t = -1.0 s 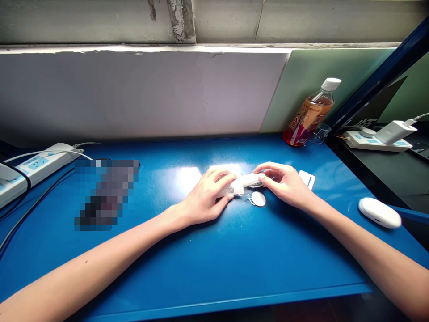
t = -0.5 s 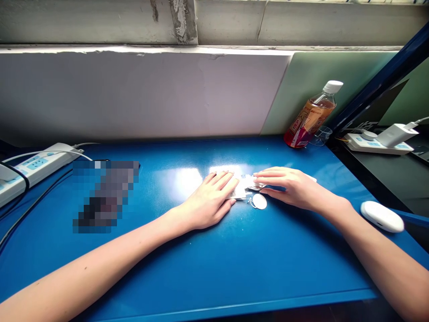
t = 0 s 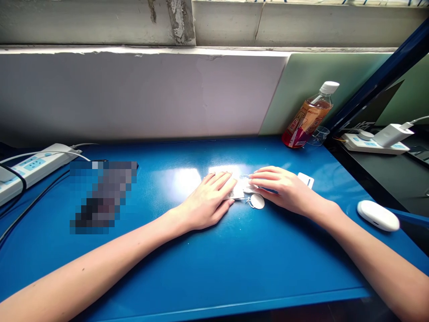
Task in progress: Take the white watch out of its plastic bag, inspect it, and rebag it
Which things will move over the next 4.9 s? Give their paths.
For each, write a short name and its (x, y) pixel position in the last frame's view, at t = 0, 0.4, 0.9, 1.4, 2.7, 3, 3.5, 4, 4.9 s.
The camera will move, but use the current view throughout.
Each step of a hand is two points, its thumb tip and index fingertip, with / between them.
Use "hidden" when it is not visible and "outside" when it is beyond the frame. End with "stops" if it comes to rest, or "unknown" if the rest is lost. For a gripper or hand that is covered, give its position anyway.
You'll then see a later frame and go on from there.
right hand: (255, 190)/(248, 187) (251, 193)/(246, 193) (257, 196)/(247, 194) (249, 208)/(241, 199) (251, 202)/(239, 194) (250, 200)/(239, 193) (249, 199)/(242, 200) (247, 202)/(235, 190) (255, 189)/(242, 180)

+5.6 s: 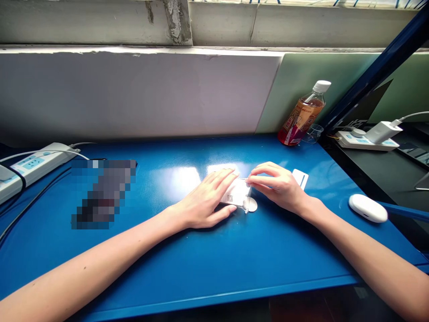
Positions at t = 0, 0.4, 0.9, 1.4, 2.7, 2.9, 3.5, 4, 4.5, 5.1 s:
clear plastic bag with white insert: (237, 193) (238, 191) (246, 190) (245, 197) (241, 193) (239, 193) (236, 190) stops
left hand: (234, 208)/(242, 175) (223, 201)/(234, 169) (233, 206)/(235, 170) (238, 221)/(240, 178) (236, 214)/(230, 175) (234, 215)/(229, 176) (232, 213)/(227, 171) stops
right hand: (251, 182)/(246, 183) (259, 178)/(257, 178) (254, 170)/(252, 166) (249, 177)/(244, 171) (251, 212)/(245, 170) stops

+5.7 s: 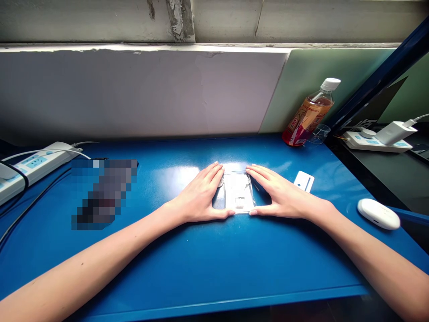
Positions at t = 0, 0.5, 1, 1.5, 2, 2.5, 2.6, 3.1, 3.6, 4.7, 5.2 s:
white watch: (239, 190) (240, 190) (239, 190) (240, 190) (235, 182) (235, 185) (236, 184) (234, 185) (234, 187) (235, 186) (232, 179)
clear plastic bag with white insert: (239, 192) (239, 192) (239, 192) (239, 192) (235, 184) (235, 184) (236, 184) (234, 183) (233, 185) (234, 184) (232, 179)
left hand: (233, 216)/(227, 171) (234, 216)/(226, 172) (234, 216)/(226, 173) (234, 215)/(228, 173) (222, 191)/(227, 173) (220, 185)/(228, 172) (223, 185)/(225, 171) (221, 205)/(217, 173) (219, 207)/(216, 175) (220, 205)/(217, 175) (212, 196)/(218, 177)
right hand: (250, 215)/(244, 171) (251, 214)/(246, 170) (251, 214)/(247, 170) (251, 214)/(245, 170) (254, 186)/(254, 184) (255, 188)/(254, 188) (253, 190)/(250, 175) (250, 201)/(244, 170) (251, 205)/(245, 174) (252, 206)/(242, 178) (256, 184)/(249, 181)

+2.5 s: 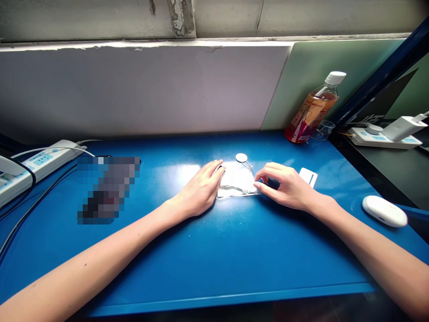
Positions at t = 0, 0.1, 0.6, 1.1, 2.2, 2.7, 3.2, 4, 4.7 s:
left hand: (222, 181)/(229, 170) (224, 182)/(227, 168) (223, 202)/(219, 170) (220, 203)/(218, 172) (222, 202)/(219, 172) (213, 192)/(219, 173) (215, 194)/(222, 170) (221, 200)/(223, 172) (222, 202)/(221, 173)
right hand: (257, 185)/(255, 184) (255, 186)/(252, 172) (252, 198)/(246, 167) (253, 202)/(247, 171) (254, 203)/(244, 175) (258, 180)/(251, 178) (254, 178)/(249, 164) (250, 202)/(243, 168) (251, 202)/(244, 169)

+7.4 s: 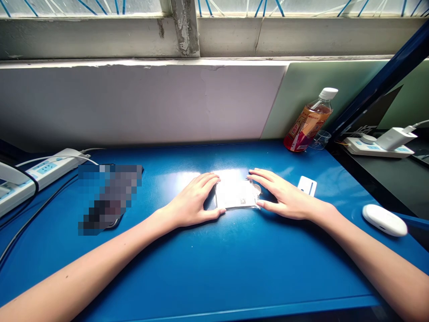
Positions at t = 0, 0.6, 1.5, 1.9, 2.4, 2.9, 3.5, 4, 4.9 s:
right hand: (257, 203)/(247, 178) (256, 196)/(247, 179) (254, 190)/(244, 190) (256, 190)/(245, 182) (261, 187)/(251, 183) (256, 190)/(252, 188) (255, 191)/(250, 188) (254, 199)/(251, 194) (256, 193)/(252, 190)

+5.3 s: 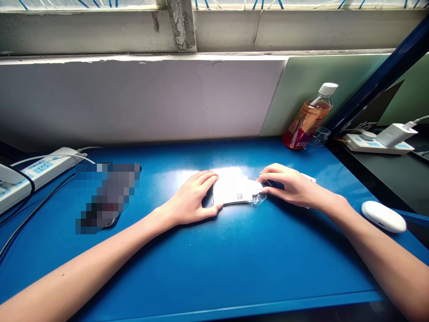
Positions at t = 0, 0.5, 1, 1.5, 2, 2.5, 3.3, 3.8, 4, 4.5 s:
white watch: (255, 187) (255, 187) (258, 188) (258, 187) (261, 185) (265, 171) (264, 172) (262, 179) (263, 184) (253, 183)
clear plastic bag with white insert: (235, 190) (235, 189) (234, 190) (233, 190) (234, 189) (234, 190) (235, 191) (245, 193) stops
left hand: (220, 205)/(222, 180) (220, 206)/(221, 180) (220, 207)/(221, 180) (220, 207)/(221, 181) (220, 207)/(221, 181) (218, 206)/(221, 181) (215, 194)/(215, 166) (244, 195)/(248, 181) (242, 197)/(248, 189) (264, 192)/(271, 208)
right hand: (263, 190)/(257, 184) (253, 197)/(247, 181) (259, 199)/(255, 187) (260, 199)/(253, 182) (259, 194)/(251, 183) (269, 177)/(263, 167) (262, 181)/(259, 170) (259, 190)/(257, 175) (265, 193)/(257, 179) (241, 167)/(241, 176)

